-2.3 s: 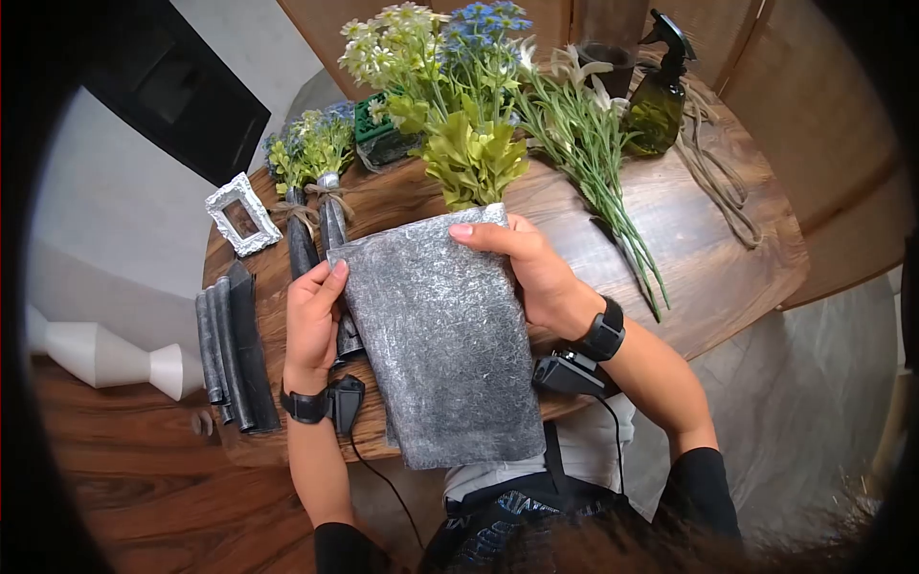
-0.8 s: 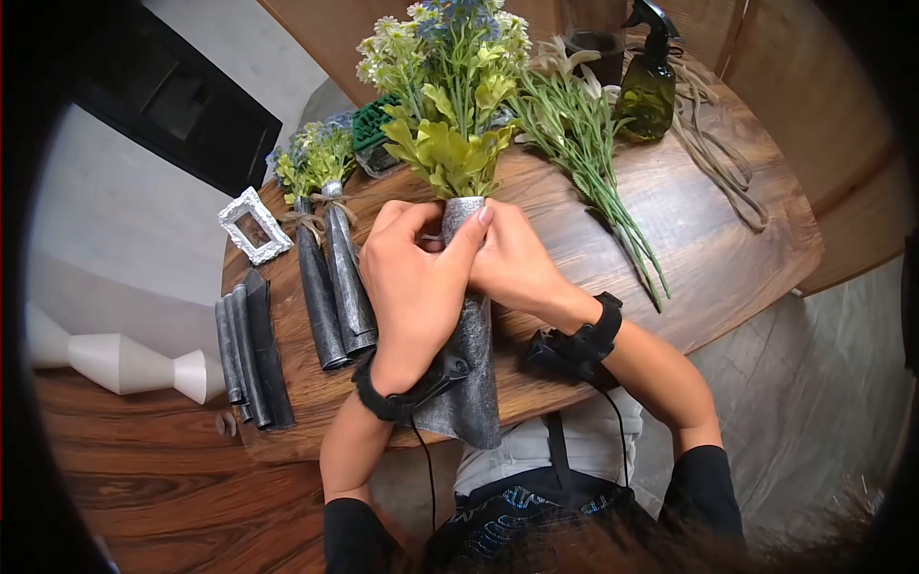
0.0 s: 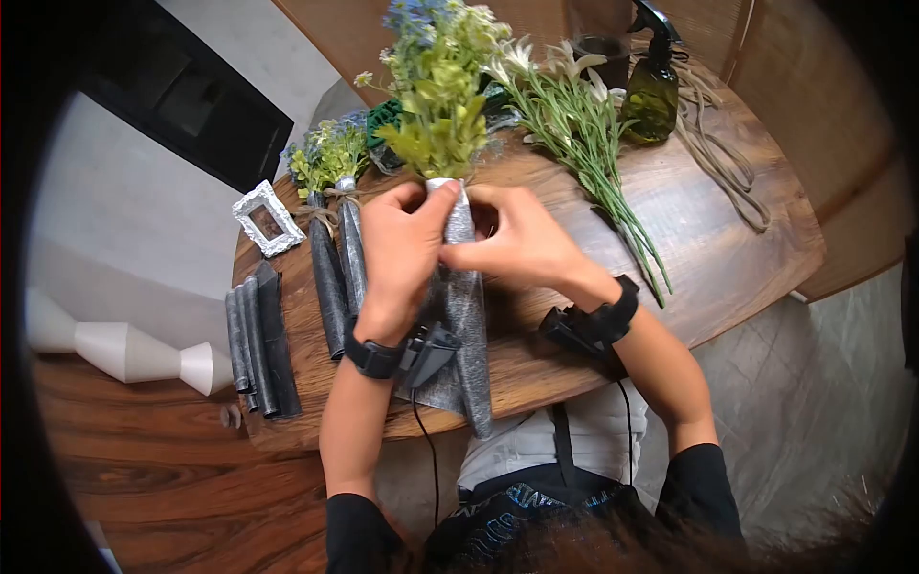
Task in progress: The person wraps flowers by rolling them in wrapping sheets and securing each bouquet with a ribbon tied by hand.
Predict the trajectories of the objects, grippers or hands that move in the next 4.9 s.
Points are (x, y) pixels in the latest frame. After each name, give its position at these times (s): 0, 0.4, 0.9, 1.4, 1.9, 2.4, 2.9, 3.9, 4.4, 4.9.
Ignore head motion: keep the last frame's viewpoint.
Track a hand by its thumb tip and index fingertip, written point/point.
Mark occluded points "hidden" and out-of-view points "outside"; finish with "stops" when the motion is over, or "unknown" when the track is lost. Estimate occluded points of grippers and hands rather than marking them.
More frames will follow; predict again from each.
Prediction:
bunch of white and blue flowers with green leaves: (438, 93) (271, 113) (303, 185) (322, 184) (389, 185) (394, 186) (414, 188) (440, 150) (438, 138) (438, 146)
silver-gray wrapping sheet: (459, 304) (409, 317) (420, 324) (395, 352) (421, 377) (409, 378) (406, 379) (422, 326) (438, 331) (453, 348)
left hand: (450, 182)/(452, 197) (280, 198)/(309, 185) (323, 253)/(340, 250) (345, 272)/(365, 263) (404, 275)/(420, 270) (405, 286)/(425, 274) (407, 296)/(425, 272) (372, 266)/(394, 262) (373, 271)/(382, 268) (429, 266)/(425, 247)
right hand: (452, 237)/(463, 215) (440, 219)/(460, 166) (439, 255)/(472, 281) (419, 295)/(396, 298) (406, 281)/(413, 299) (400, 301)/(399, 316) (399, 306)/(386, 310) (429, 240)/(412, 245) (435, 238)/(423, 248) (430, 249)/(425, 258)

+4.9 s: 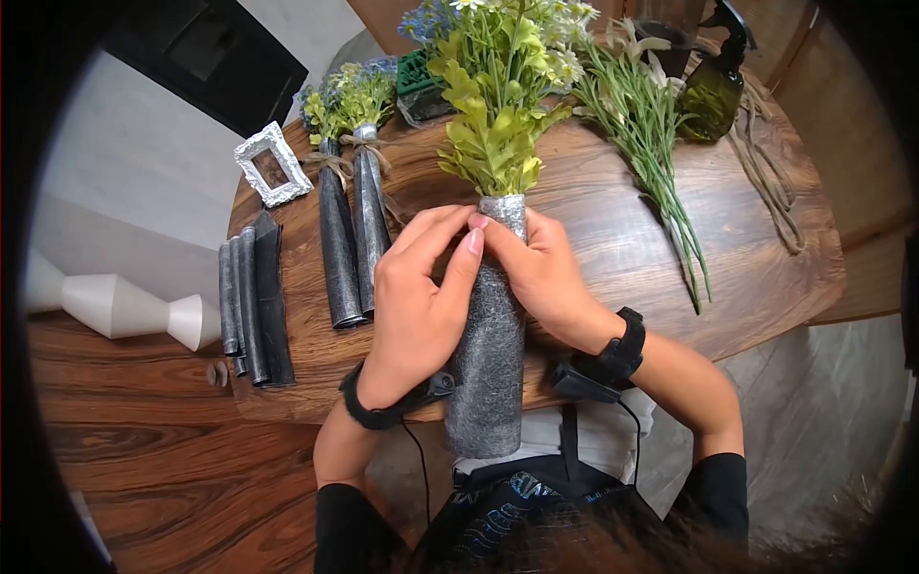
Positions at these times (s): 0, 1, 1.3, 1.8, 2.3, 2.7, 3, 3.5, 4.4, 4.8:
bunch of white and blue flowers with green leaves: (503, 98) (454, 113) (364, 118) (300, 128) (319, 124) (389, 131) (397, 124) (419, 121) (453, 111) (468, 101)
silver-gray wrapping sheet: (491, 337) (478, 337) (441, 304) (418, 305) (422, 312) (436, 316) (410, 320) (432, 328) (458, 335) (481, 324)
left hand: (476, 238)/(471, 214) (475, 219)/(477, 223) (392, 191)/(417, 189) (322, 182)/(345, 172) (347, 185)/(373, 185) (404, 204)/(421, 205) (423, 233)/(440, 218) (442, 237)/(463, 220) (452, 237)/(492, 221) (425, 208)/(465, 206)
right hand: (476, 218)/(465, 226) (460, 284)/(467, 251) (474, 224)/(498, 164) (464, 312)/(485, 318) (464, 329)/(450, 310) (456, 284)/(463, 301) (460, 274)/(437, 284) (449, 252)/(459, 261) (460, 237)/(432, 258) (475, 219)/(450, 230)

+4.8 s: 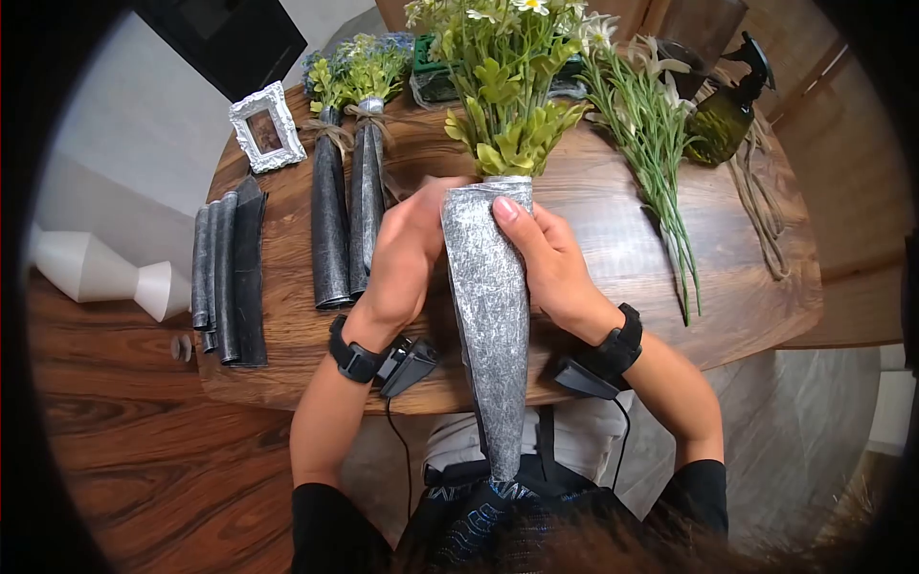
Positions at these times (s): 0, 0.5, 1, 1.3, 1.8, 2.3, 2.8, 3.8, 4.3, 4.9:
bunch of white and blue flowers with green leaves: (510, 86) (492, 85) (494, 90) (498, 90) (497, 89) (486, 97) (469, 99) (299, 87) (226, 119) (236, 96)
silver-gray wrapping sheet: (491, 316) (481, 329) (492, 340) (483, 344) (484, 337) (480, 341) (491, 344) (435, 276) (393, 260) (389, 274)
left hand: (448, 187)/(487, 192) (441, 185)/(445, 186) (469, 200)/(468, 204) (467, 200)/(457, 183) (474, 206)/(458, 200) (469, 208)/(470, 221) (477, 209)/(489, 229) (334, 154)/(389, 161) (272, 148)/(303, 155) (302, 146)/(313, 159)
right hand: (499, 206)/(466, 215) (478, 217)/(457, 212) (480, 232)/(465, 238) (478, 229)/(462, 239) (473, 235)/(459, 236) (466, 234)/(466, 240) (468, 234)/(482, 249) (430, 328)/(434, 320) (445, 350)/(431, 325) (439, 358)/(449, 337)

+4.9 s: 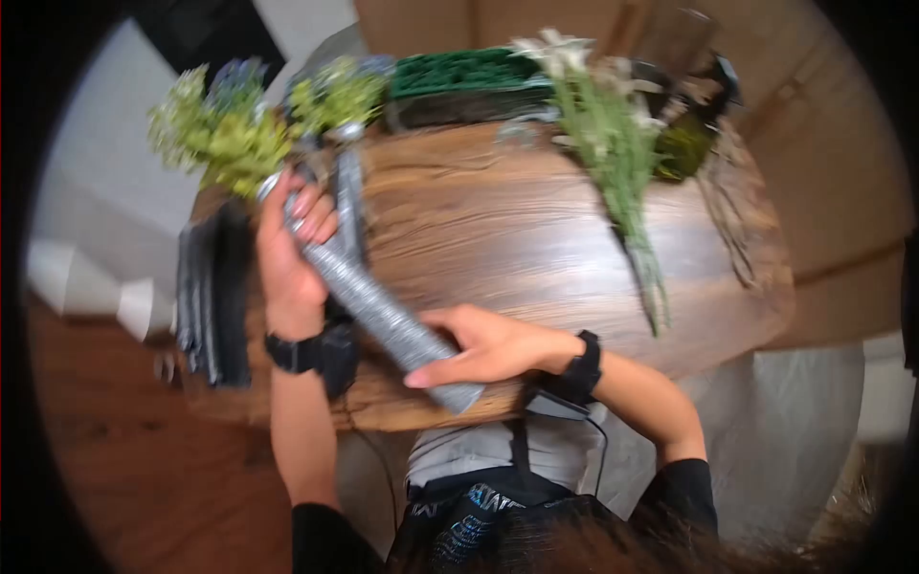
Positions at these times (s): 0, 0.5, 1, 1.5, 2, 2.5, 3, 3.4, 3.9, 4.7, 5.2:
bunch of white and blue flowers with green leaves: (223, 126) (364, 87) (415, 116) (400, 127) (400, 131) (395, 134) (385, 136) (388, 138) (379, 149) (417, 130) (441, 138)
silver-gray wrapping sheet: (366, 298) (409, 340) (424, 352) (423, 351) (425, 353) (425, 352) (424, 348) (426, 352) (421, 356) (432, 355) (449, 354)
tan ribbon: (729, 227) (729, 227) (722, 211) (723, 231) (771, 174) (607, 140) (420, 147) (495, 288) (468, 275) (522, 221) (548, 245)
left hand: (284, 176)/(294, 188) (384, 193)/(400, 210) (434, 219)/(434, 235) (434, 221)/(434, 236) (434, 222)/(435, 237) (432, 222)/(431, 239) (429, 222)/(433, 239) (429, 220)/(435, 236) (417, 212)/(423, 229) (436, 228)/(464, 244) (463, 248)/(486, 251)
right hand: (414, 376)/(423, 356) (460, 248)/(472, 274) (730, 257)/(739, 249) (741, 296)/(748, 285) (852, 176)/(836, 187) unknown

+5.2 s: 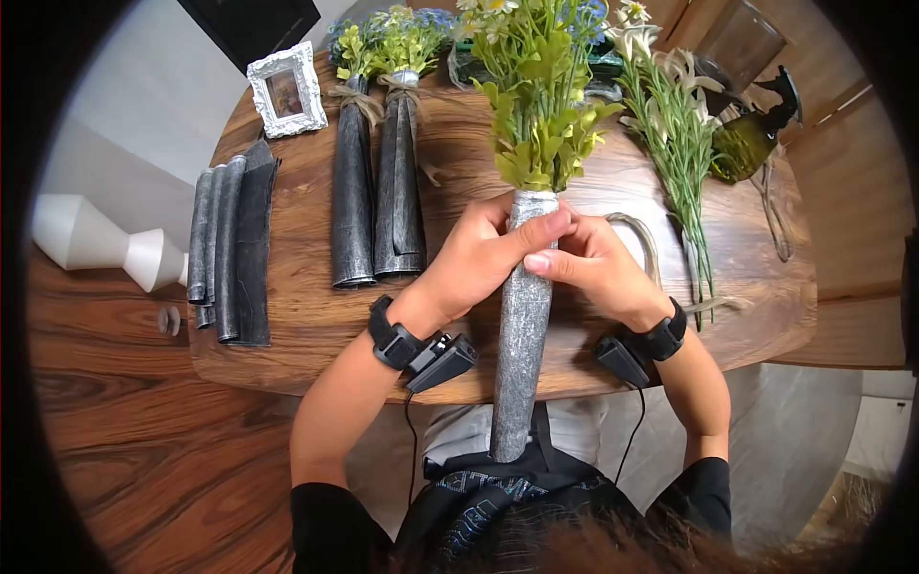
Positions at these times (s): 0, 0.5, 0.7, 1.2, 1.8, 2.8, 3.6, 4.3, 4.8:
bunch of white and blue flowers with green leaves: (543, 93) (606, 93) (595, 104) (600, 84) (608, 91) (489, 92) (493, 105) (522, 114) (529, 123)
silver-gray wrapping sheet: (523, 327) (551, 306) (549, 302) (536, 311) (542, 385) (499, 325) (491, 325) (506, 340) (526, 347)
tan ribbon: (632, 225) (499, 191) (502, 191) (511, 202) (782, 331) (607, 199) (583, 201) (534, 232) (531, 237)
left hand: (558, 214)/(568, 221) (477, 172)/(465, 211) (470, 161)/(462, 202) (468, 174)/(459, 208) (789, 291)/(778, 262) (505, 188)/(508, 202) (505, 191)/(511, 201) (523, 199)/(539, 222) (525, 206)/(549, 237)
right hand: (534, 261)/(510, 231) (566, 222)/(554, 227) (560, 224)/(547, 228) (551, 235)/(546, 230) (559, 235)/(543, 228) (582, 187)/(550, 233) (614, 170)/(614, 236) (547, 238)/(546, 237) (540, 243)/(537, 242)

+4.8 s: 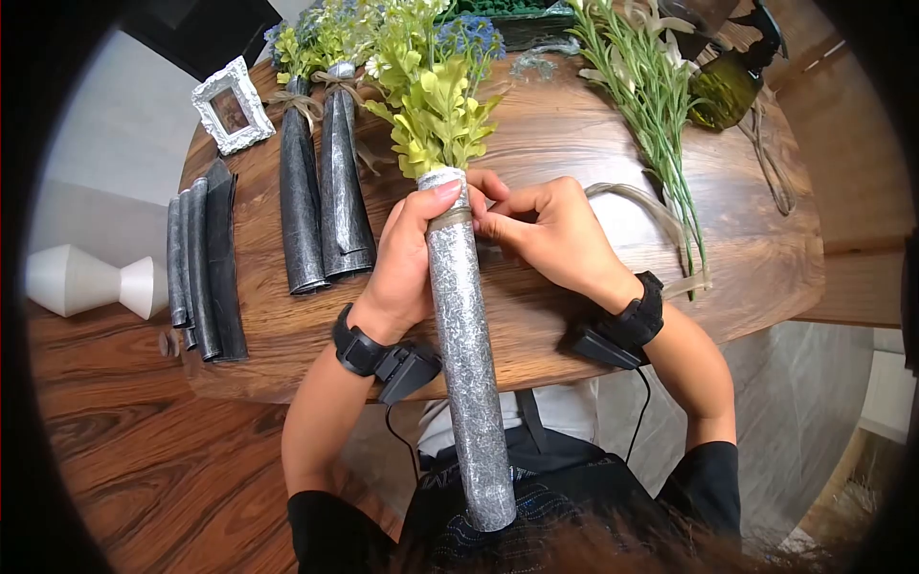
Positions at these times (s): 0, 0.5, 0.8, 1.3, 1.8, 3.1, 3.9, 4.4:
bunch of white and blue flowers with green leaves: (437, 92) (390, 89) (389, 87) (435, 102) (486, 105) (453, 105) stops
silver-gray wrapping sheet: (465, 344) (451, 337) (450, 327) (476, 339) (454, 350) (487, 352) (475, 354) (467, 359)
tan ribbon: (467, 218) (467, 225) (469, 216) (479, 217) (473, 229) (438, 252) (497, 203) (503, 211)
left hand: (445, 186)/(482, 216) (404, 166)/(438, 201) (414, 169)/(442, 207) (473, 211)/(418, 223) (474, 251)/(471, 228) (461, 215)/(455, 218) (472, 235)/(459, 203) (475, 242)/(465, 198)
right hand: (483, 222)/(483, 221) (477, 258)/(477, 217) (475, 240)/(495, 244) (490, 205)/(501, 237) (479, 216)/(489, 235) (478, 222)/(473, 211) (480, 226)/(472, 226) (479, 249)/(474, 244)

